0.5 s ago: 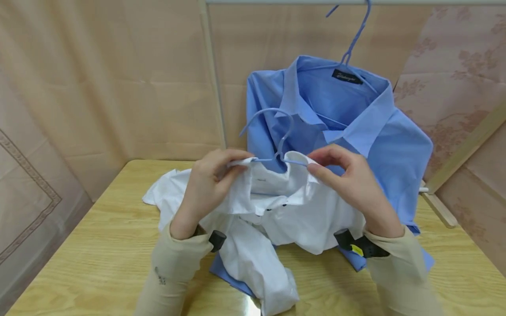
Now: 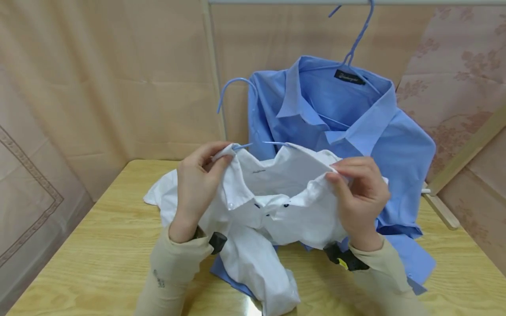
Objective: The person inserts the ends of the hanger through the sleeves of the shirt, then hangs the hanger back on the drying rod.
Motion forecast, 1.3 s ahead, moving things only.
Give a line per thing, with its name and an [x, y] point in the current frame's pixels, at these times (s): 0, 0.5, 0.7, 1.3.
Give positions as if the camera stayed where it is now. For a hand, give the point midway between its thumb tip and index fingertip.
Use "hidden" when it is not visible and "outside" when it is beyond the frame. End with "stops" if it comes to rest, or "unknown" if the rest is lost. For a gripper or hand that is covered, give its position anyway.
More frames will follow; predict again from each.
blue clothes hanger: [259, 141] [263, 141] [265, 145] [292, 145]
right hand: [330, 172] [300, 179] [316, 168] [341, 181]

